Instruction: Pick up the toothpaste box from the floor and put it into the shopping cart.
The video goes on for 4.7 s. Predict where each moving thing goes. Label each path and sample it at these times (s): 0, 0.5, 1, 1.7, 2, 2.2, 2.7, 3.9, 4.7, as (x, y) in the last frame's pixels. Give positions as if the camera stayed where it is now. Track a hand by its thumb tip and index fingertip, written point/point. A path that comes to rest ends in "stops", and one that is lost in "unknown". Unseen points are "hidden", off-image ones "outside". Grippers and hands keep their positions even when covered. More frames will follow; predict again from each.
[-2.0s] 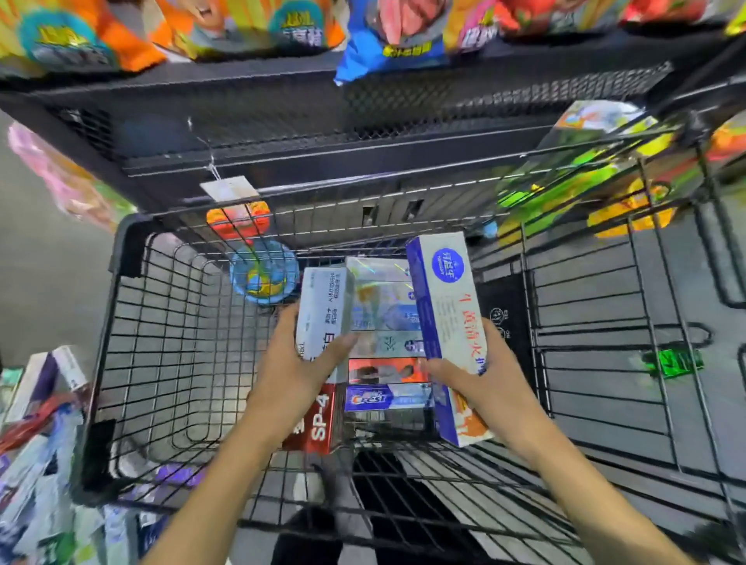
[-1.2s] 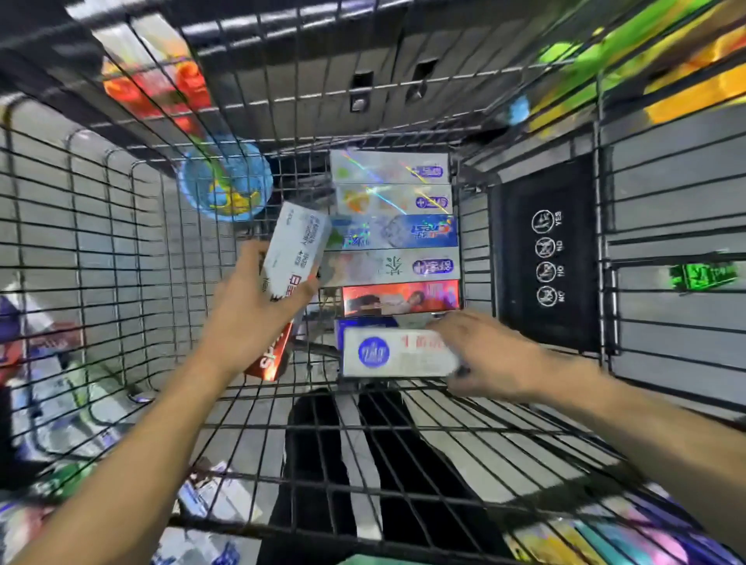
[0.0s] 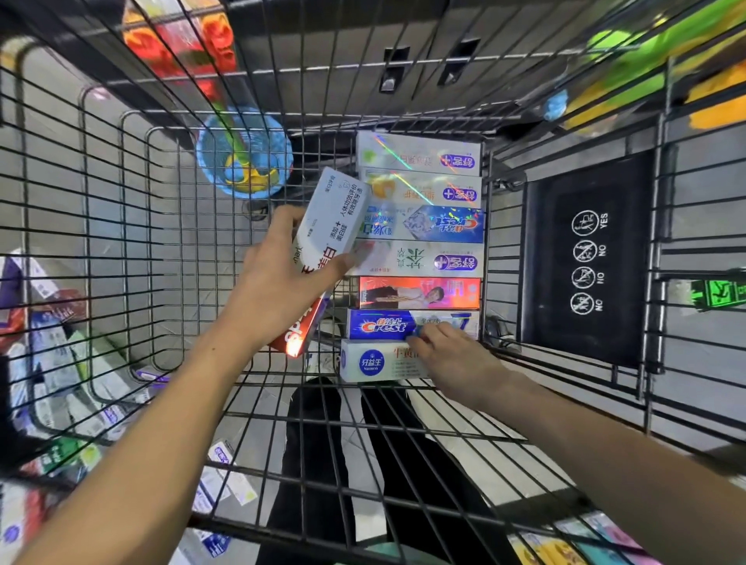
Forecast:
red and white SP-4 toothpaste box: (323, 254) (321, 253) (342, 253) (451, 145) (462, 137) (472, 133) (471, 108) hidden hidden
left hand: (364, 253)/(326, 219) (367, 252)/(322, 210) (361, 273)/(335, 226) (458, 189)/(448, 143) (448, 167)/(444, 133) (452, 160)/(448, 131) (399, 164)/(390, 118) outside (192, 520)/(175, 529)
right hand: (430, 365)/(408, 335) (399, 363)/(354, 338) (403, 325)/(405, 268) (523, 230)/(559, 169) (544, 220)/(571, 156) (531, 225)/(564, 169) (484, 204)/(502, 141) outside (189, 494)/(163, 482)

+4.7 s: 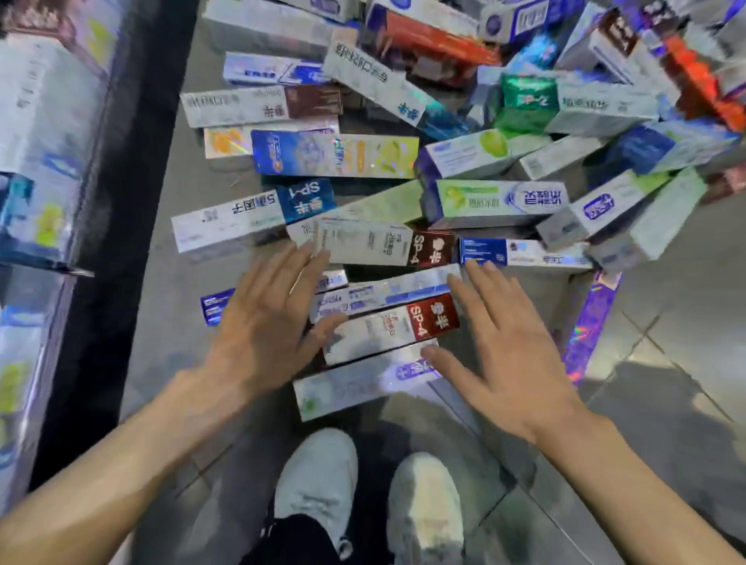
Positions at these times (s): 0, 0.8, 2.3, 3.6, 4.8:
white toothpaste box with purple logo: (367, 380) (367, 380) (380, 391) (373, 279) hidden
red and white SP-4 toothpaste box: (390, 328) (370, 336) (421, 367) (457, 284) hidden
left hand: (338, 312)/(316, 260) (332, 351)/(317, 296) (356, 383)/(348, 337) (390, 263)/(375, 230) unknown
right hand: (428, 345)/(453, 278) (397, 358)/(406, 322) (427, 381)/(445, 361) (444, 287)/(472, 238) unknown

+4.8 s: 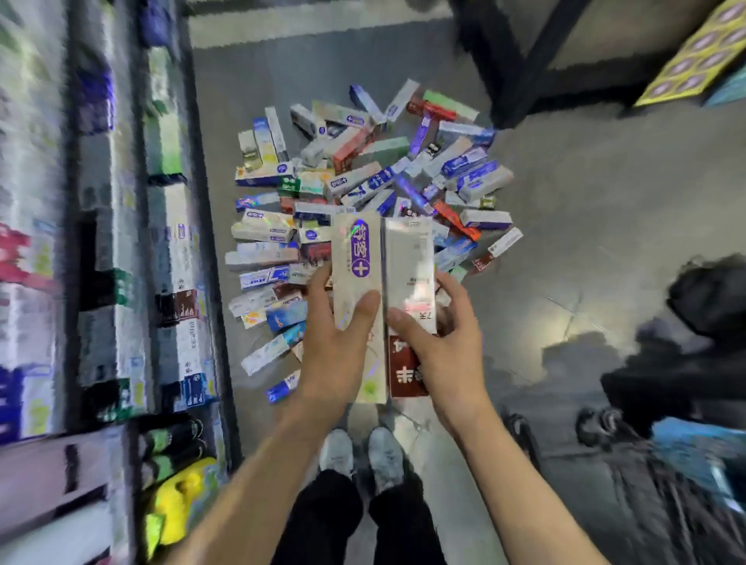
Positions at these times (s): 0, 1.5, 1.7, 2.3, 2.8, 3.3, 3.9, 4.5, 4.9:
white toothpaste box with purple logo: (359, 305) outside outside outside outside outside stops
red and white SP-4 toothpaste box: (410, 305) outside outside outside outside outside outside outside hidden
left hand: (371, 297)/(344, 264) outside outside outside outside outside outside outside outside
right hand: (390, 320)/(420, 275) outside outside outside outside outside outside outside outside

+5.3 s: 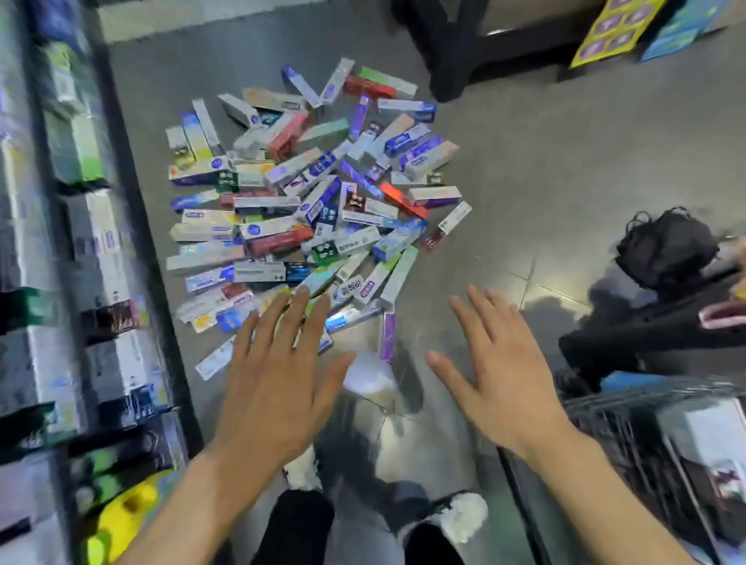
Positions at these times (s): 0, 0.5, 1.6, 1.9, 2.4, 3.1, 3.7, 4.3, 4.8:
blue and white SP-4 toothpaste box: hidden hidden (252, 378) (253, 377) (256, 374) (265, 356) (241, 319) (714, 318) outside
red and white SP-4 toothpaste box: hidden (245, 335) (279, 344) (275, 343) (297, 353) (292, 344) (288, 308) outside outside
left hand: (342, 350)/(317, 304) (232, 364)/(212, 341) (254, 379)/(240, 366) (259, 379)/(245, 368) (263, 375)/(254, 368) (259, 346)/(258, 343) (256, 313)/(226, 283) outside/(740, 251) outside
right hand: (432, 350)/(455, 305) (281, 344)/(297, 305) (293, 349)/(283, 328) (287, 351)/(286, 332) (296, 362)/(298, 339) (283, 340)/(287, 324) (279, 298)/(294, 268) outside outside

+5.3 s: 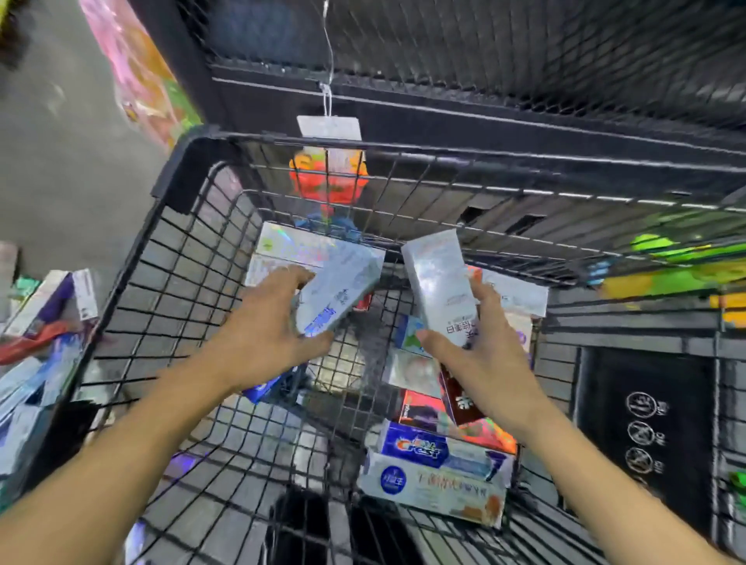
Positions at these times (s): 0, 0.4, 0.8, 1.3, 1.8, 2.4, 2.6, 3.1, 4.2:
blue and white SP-4 toothpaste box: (321, 312) (291, 335) (296, 321) (304, 319) (301, 313) stops
red and white SP-4 toothpaste box: (446, 320) (407, 331) (382, 333) (390, 340) (392, 355) (294, 361) (285, 347) (280, 342) hidden
left hand: (329, 343)/(320, 296) (281, 367)/(307, 321) (273, 341)/(307, 308) (297, 338)/(328, 304) (268, 331)/(275, 289) (182, 344)/(178, 290) (119, 350)/(122, 296) (116, 337)/(105, 282) outside
right hand: (420, 334)/(450, 279) (381, 336)/(410, 299) (359, 344)/(386, 303) (366, 344)/(395, 309) (371, 372)/(396, 330) (298, 391)/(302, 341) (296, 380)/(301, 336) (284, 364)/(289, 333) outside

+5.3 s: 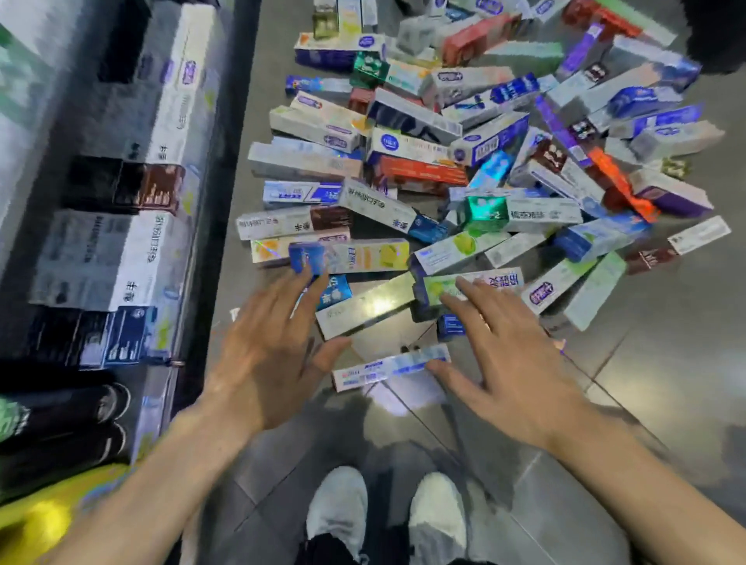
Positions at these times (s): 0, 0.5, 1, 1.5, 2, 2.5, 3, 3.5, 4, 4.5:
blue and white Crest toothpaste box: (390, 367) (372, 374) (385, 350) (450, 347) (435, 347) (432, 343) (478, 304) hidden hidden hidden
green and white toothpaste box: (367, 304) (367, 304) (367, 304) (377, 300) (371, 321) (358, 323) (398, 303) hidden hidden hidden
left hand: (343, 334)/(314, 288) (334, 343)/(316, 307) (326, 353)/(307, 317) (382, 319)/(366, 285) (375, 347)/(351, 328) (377, 333)/(346, 320) (423, 303)/(388, 289) unknown
right hand: (430, 357)/(447, 302) (383, 380)/(390, 339) (397, 369)/(411, 365) (451, 346)/(443, 350) (436, 345)/(434, 351) (432, 341)/(430, 345) (474, 309)/(461, 309) unknown

